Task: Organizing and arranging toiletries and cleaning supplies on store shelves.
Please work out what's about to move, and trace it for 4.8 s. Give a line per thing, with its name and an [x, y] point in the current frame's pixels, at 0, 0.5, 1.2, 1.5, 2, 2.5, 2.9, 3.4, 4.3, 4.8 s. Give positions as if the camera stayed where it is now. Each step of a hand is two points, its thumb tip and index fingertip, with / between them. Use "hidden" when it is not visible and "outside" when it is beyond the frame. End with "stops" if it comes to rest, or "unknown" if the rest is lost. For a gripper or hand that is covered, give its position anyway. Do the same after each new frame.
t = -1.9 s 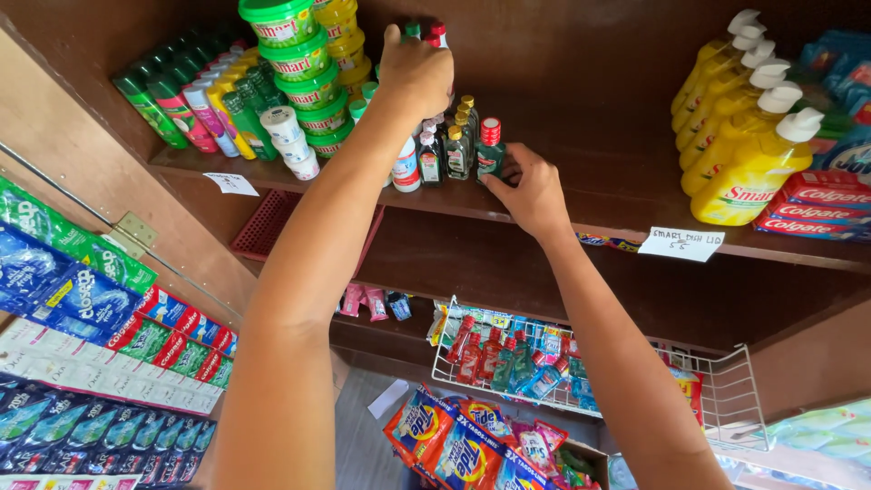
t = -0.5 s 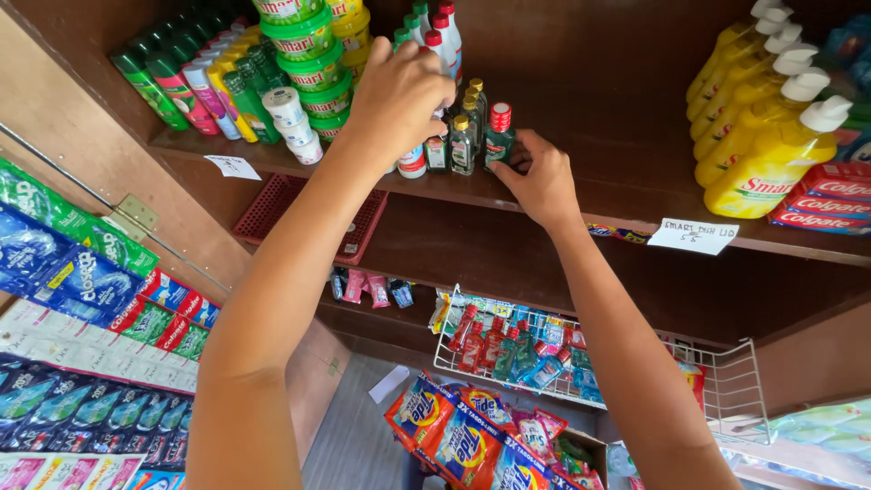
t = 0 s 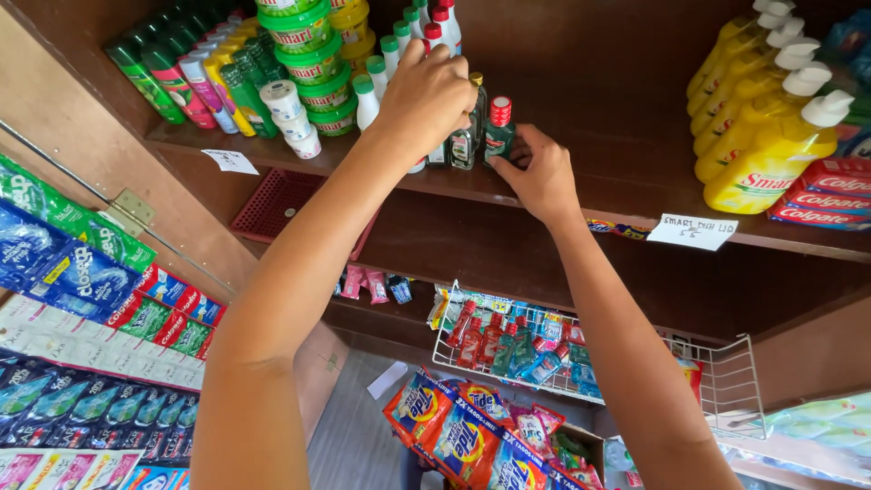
left hand: [461, 125]/[459, 111] [419, 128]/[405, 109] [408, 169]/[385, 149] [405, 170]/[381, 151] [466, 122]/[466, 102] [467, 126]/[462, 121] [454, 129]/[454, 107] [434, 116]/[434, 115] [466, 108]/[469, 100] [463, 118]/[463, 107]

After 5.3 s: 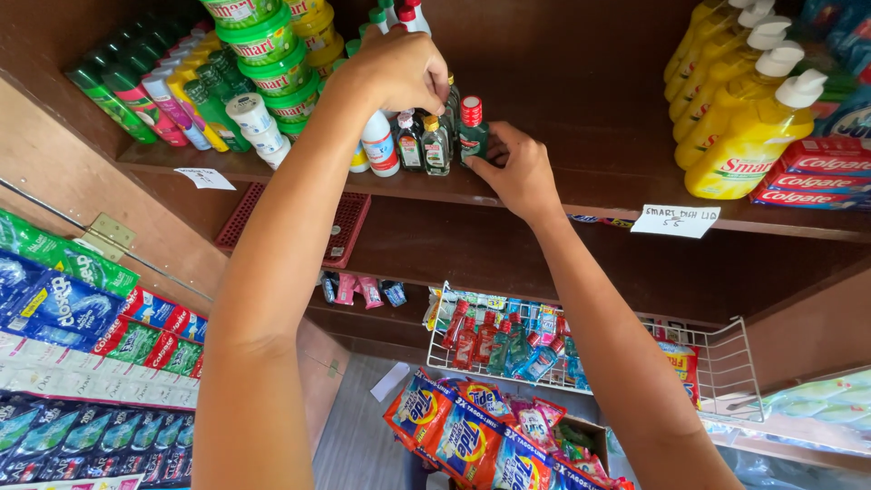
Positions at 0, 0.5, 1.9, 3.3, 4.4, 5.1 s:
green mouthwash bottle with red cap: [499, 350] [499, 350] [499, 350] [499, 350] [504, 342] [517, 316]
left hand: [434, 115]/[433, 105] [447, 81]/[438, 74] [455, 80]/[443, 67] [451, 90]/[449, 82] [515, 355]/[496, 326] [525, 325]/[508, 297]
right hand: [468, 160]/[481, 131] [468, 161]/[481, 132] [469, 162]/[484, 132] [464, 172]/[476, 134] [540, 390]/[540, 379] [520, 328]/[529, 306]

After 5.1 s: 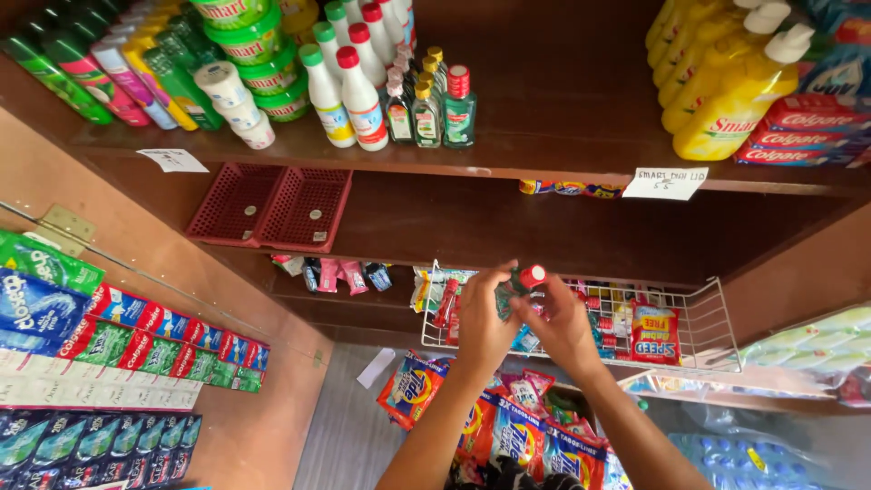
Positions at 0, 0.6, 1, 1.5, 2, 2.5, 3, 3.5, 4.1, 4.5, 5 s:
green mouthwash bottle with red cap: [516, 290] [515, 97] [486, 88] [470, 87] [465, 86] [460, 82] [460, 73] stops
green mouthwash bottle with red cap: hidden hidden hidden hidden hidden hidden hidden [509, 319] [516, 317] [522, 243] [513, 89]
left hand: [523, 298]/[506, 272] [498, 197]/[475, 164] [494, 195]/[474, 163] [491, 196]/[471, 164] [488, 196]/[471, 164] [486, 197]/[470, 164] [487, 209]/[473, 171] [524, 316]/[505, 306] [522, 332]/[501, 318] [519, 270]/[496, 255] [475, 184]/[467, 159]
right hand: [517, 302]/[524, 280] [516, 103]/[524, 75] [489, 99]/[494, 69] [480, 103]/[480, 73] [481, 100]/[468, 84] [478, 108]/[467, 88] [515, 135]/[516, 104] [545, 334]/[544, 325] [538, 337]/[542, 319] [522, 266]/[527, 241] [516, 101]/[531, 77]

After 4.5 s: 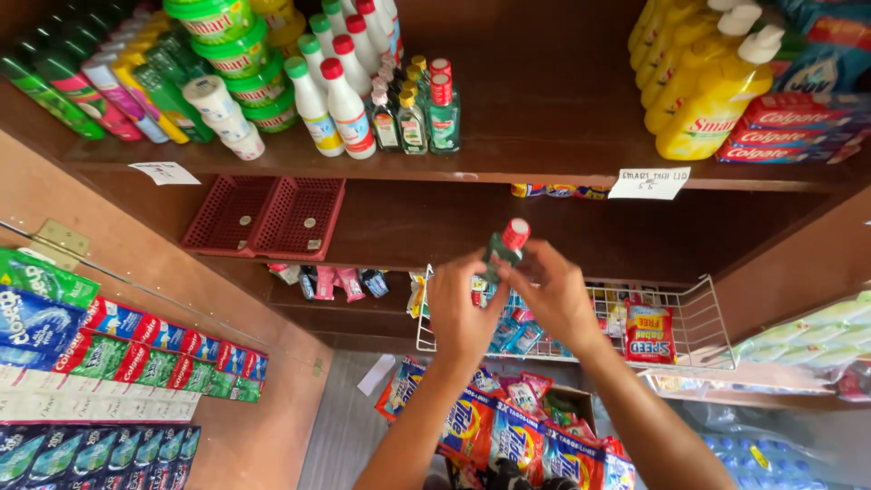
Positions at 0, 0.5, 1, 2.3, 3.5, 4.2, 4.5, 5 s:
green mouthwash bottle with red cap: [505, 250] [491, 102] [453, 76] [439, 71] stops
green mouthwash bottle with red cap: hidden hidden hidden hidden [583, 329] [581, 302] [531, 271] [491, 81]
left hand: [503, 277]/[479, 263] [458, 194]/[448, 171] [450, 193]/[450, 170] [452, 196]/[453, 172] [588, 329]/[600, 312] [600, 306]/[591, 284] [548, 278]/[530, 250] [474, 205]/[452, 172]
right hand: [507, 273]/[511, 248] [494, 114]/[508, 90] [460, 97]/[468, 72] [476, 106]/[474, 73] [612, 343]/[611, 335] [596, 330]/[612, 310] [544, 284]/[554, 255] [490, 92]/[497, 67]

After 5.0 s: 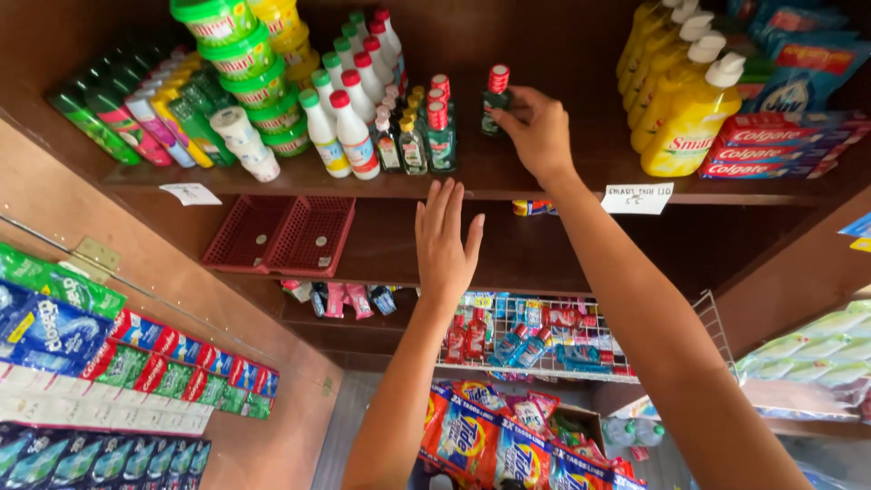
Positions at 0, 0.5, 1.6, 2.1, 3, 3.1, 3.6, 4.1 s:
green mouthwash bottle with red cap: [495, 102] [467, 92] [452, 85] stops
red mouthwash bottle: hidden hidden hidden hidden [447, 328] [449, 329] [464, 339] [487, 316]
left hand: [479, 216]/[458, 185] [483, 214]/[462, 183] [480, 215]/[462, 185] [478, 220]/[461, 187] [465, 331]/[446, 319] [462, 332]/[446, 319] [465, 338]/[452, 328] [499, 326]/[472, 300]
right hand: [495, 113]/[502, 90] [470, 109]/[475, 80] [467, 115]/[463, 84] [505, 123]/[508, 87] [539, 400]/[532, 386] [530, 398]/[524, 386] [518, 398]/[512, 385] [509, 354]/[514, 327]

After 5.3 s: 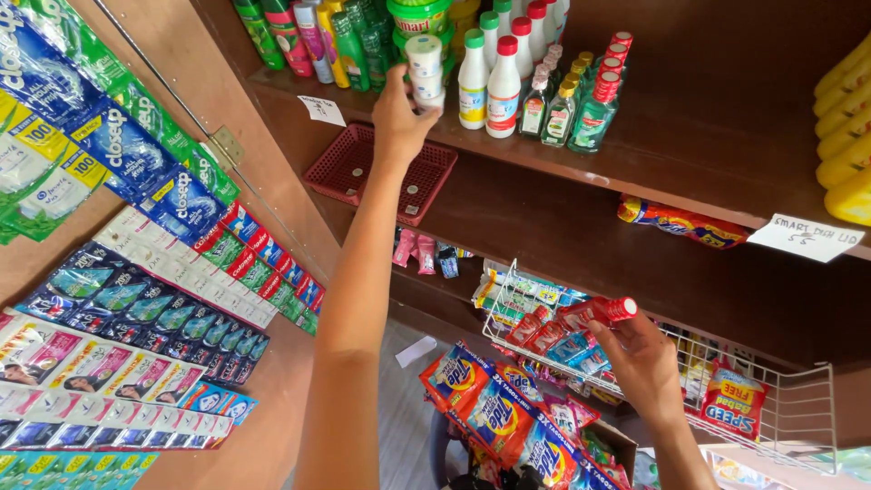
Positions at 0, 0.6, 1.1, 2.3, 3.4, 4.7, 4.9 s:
red mouthwash bottle: [595, 313] [602, 303] [660, 117] [631, 127] stops
red mouthwash bottle: [547, 336] [547, 336] [547, 336] [547, 336] [662, 249] [654, 103] [651, 103]
stack of small white jars: [426, 75] [445, 73] [455, 75] stops
left hand: [439, 107]/[406, 65] [453, 113]/[422, 71] [602, 210]/[608, 176] stops
right hand: [596, 326]/[598, 311] [609, 314]/[617, 295] [659, 128]/[679, 102] [630, 253]/[633, 246] [658, 259]/[694, 228] [651, 133]/[666, 89] [651, 133]/[663, 92]

